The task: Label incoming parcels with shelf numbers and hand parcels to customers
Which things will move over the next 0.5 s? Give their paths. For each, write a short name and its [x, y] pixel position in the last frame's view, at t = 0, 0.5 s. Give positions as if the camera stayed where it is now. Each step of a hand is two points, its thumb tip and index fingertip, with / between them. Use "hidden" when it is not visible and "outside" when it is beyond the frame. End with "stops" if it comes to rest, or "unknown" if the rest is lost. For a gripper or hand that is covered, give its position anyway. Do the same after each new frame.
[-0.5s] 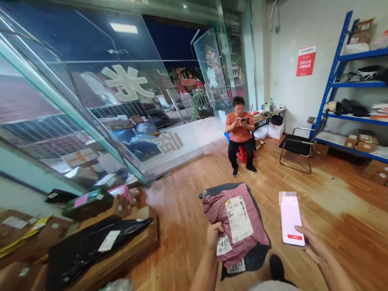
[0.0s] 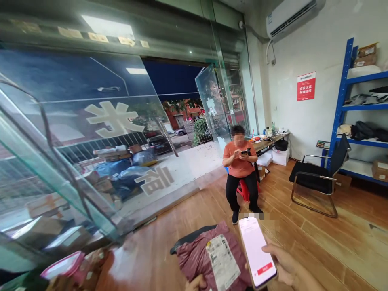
dark gray mailer bag: [227, 257] [217, 175]
pink mailer bag: [222, 269] [222, 192]
smartphone with lit pink screen: [256, 251] [240, 179]
right hand: [260, 251]/[249, 232] [237, 185]/[242, 175]

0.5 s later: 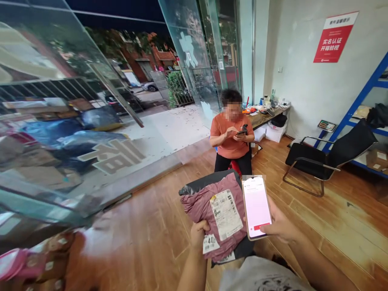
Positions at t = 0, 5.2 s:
dark gray mailer bag: [209, 183] [244, 100]
pink mailer bag: [218, 215] [255, 104]
smartphone with lit pink screen: [256, 207] [258, 111]
left hand: [206, 228]/[201, 231] [255, 105]/[257, 106]
right hand: [258, 233]/[256, 192] [257, 102]/[253, 104]

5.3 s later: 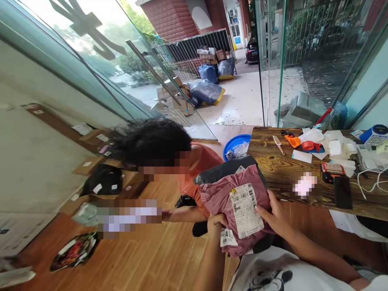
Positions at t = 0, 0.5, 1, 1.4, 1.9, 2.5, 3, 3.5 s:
dark gray mailer bag: [229, 170] [224, 173] [225, 170] [221, 173] [224, 204] [212, 206] [211, 207] [225, 216]
pink mailer bag: [238, 210] [235, 213] [237, 209] [244, 201] [261, 183] [263, 183] [263, 183] [257, 184]
left hand: [226, 217]/[225, 231] [220, 224]/[219, 235] [219, 218]/[218, 225] [219, 198]/[224, 199] [219, 196]/[219, 191] [203, 206]/[202, 202] [201, 208]/[202, 204] [237, 203]/[231, 191]
right hand: [255, 207]/[259, 190] [252, 207]/[252, 192] [252, 203]/[254, 185] [259, 194]/[260, 182] [274, 180]/[275, 173] [275, 178]/[276, 172] [275, 178]/[275, 170] [270, 179]/[272, 170]

